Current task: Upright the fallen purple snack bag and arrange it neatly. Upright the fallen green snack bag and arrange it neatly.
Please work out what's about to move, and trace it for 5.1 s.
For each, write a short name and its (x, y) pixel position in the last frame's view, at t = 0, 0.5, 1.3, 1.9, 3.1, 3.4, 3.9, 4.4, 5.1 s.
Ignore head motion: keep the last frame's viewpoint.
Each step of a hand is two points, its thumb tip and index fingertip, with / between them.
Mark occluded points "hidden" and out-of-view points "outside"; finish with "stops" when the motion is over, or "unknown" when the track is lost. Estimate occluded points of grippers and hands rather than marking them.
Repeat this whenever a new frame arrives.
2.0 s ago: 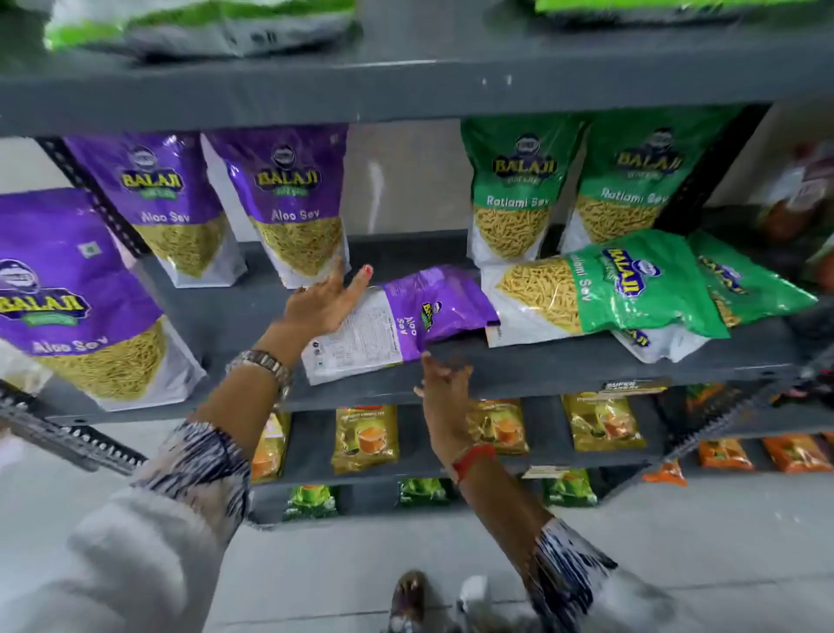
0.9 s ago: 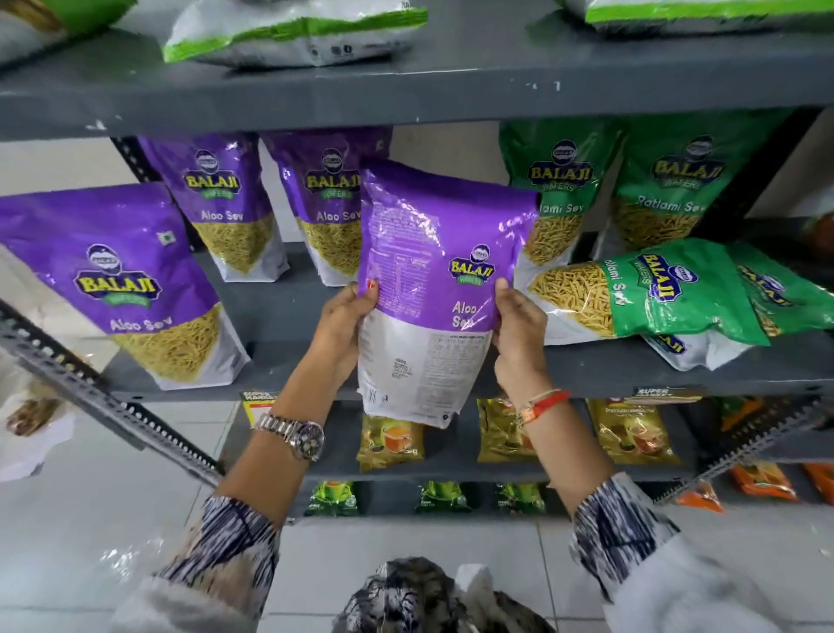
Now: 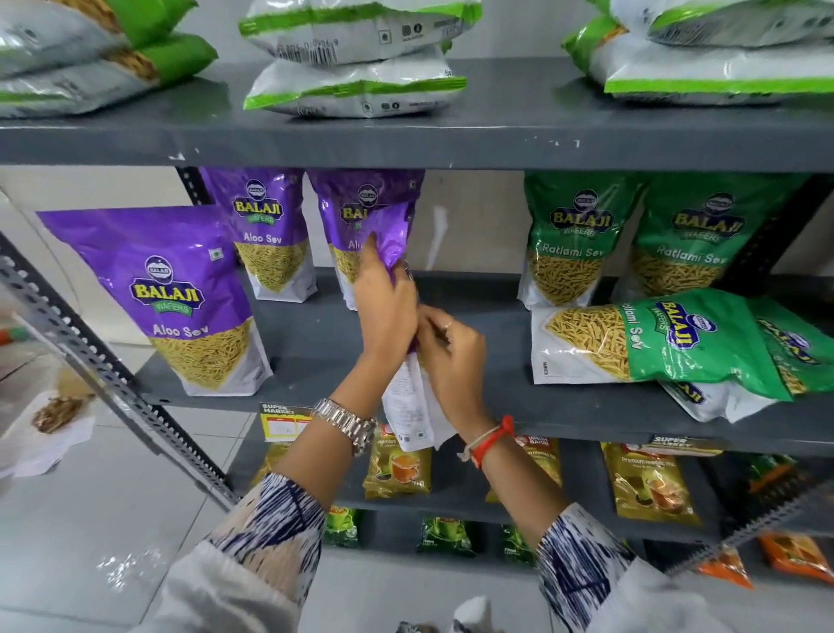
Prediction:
purple Aloo Sev snack bag: (401, 326) (409, 349) (399, 351) (327, 318) stops
green Ratlami Sev snack bag: (655, 339) (655, 339) (655, 339) (655, 339) (640, 338) (642, 338) (654, 366) (681, 395) (622, 298)
left hand: (395, 263)/(373, 228) (360, 264)/(374, 271) (379, 404)/(371, 375) (313, 363)/(304, 329) (607, 293)/(585, 297) (637, 304)/(604, 316) (593, 364)/(601, 360) (568, 393)/(608, 400) (560, 302)/(567, 298)
right hand: (421, 316)/(410, 309) (431, 364)/(423, 346) (420, 361)/(422, 353) (351, 333)/(353, 320) (590, 355)/(606, 373) (624, 362)/(615, 376) (706, 391)/(697, 394) (761, 438)/(733, 418) (673, 322)/(653, 312)

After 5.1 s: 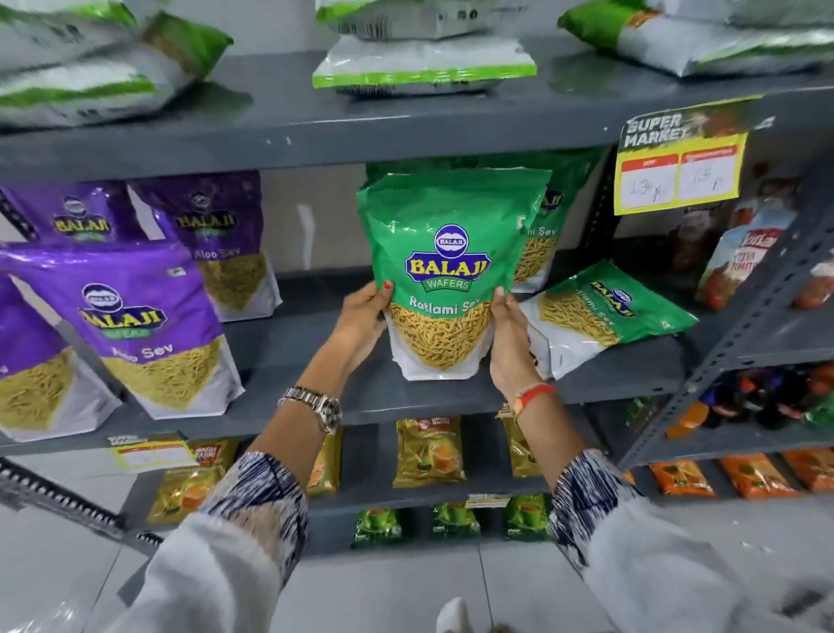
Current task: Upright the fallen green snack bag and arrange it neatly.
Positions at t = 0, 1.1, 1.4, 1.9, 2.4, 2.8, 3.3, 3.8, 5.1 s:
green Ratlami Sev snack bag: (599, 317) (583, 320) (589, 319) (615, 321) (641, 381) (632, 403) (614, 315) (579, 278) (596, 275)
left hand: (391, 287)/(404, 282) (563, 285)/(547, 288) (567, 290)/(549, 290) (583, 331)/(578, 337) (569, 422)/(588, 413) (559, 463)/(580, 452) (556, 363)/(565, 353) (532, 323)/(533, 302) (398, 329)/(402, 334)
right hand: (493, 293)/(484, 285) (595, 336)/(598, 351) (587, 331)/(584, 346) (622, 351)/(614, 362) (725, 433)/(674, 412) (706, 477)/(671, 453) (656, 353)/(631, 345) (613, 298)/(594, 293) (490, 356)/(491, 336)

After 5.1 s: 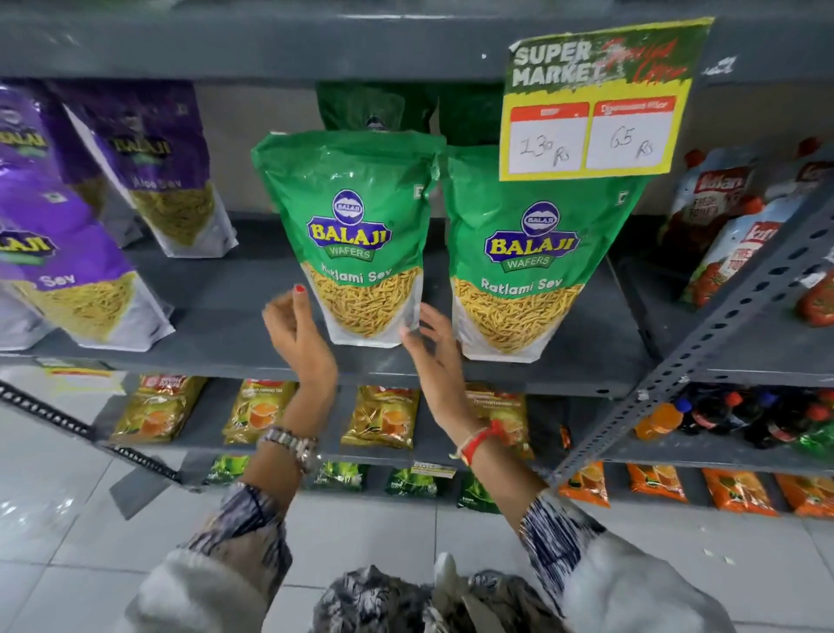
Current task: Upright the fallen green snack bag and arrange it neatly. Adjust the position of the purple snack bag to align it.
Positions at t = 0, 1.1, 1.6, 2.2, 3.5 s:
purple Aloo Sev snack bag: (65, 268) (65, 268) (65, 268) (58, 255) (89, 247)
green Ratlami Sev snack bag: (354, 241) (373, 249) (413, 263) stops
purple Aloo Sev snack bag: (16, 320) (16, 320) (16, 320) (16, 320) outside
left hand: (299, 289)/(307, 295) (324, 269)/(330, 258) (166, 311)/(177, 306) (33, 299)/(43, 286) outside
right hand: (401, 332)/(414, 309) (381, 292)/(406, 286) (268, 339)/(282, 324) (93, 274)/(138, 270) outside/(10, 276)

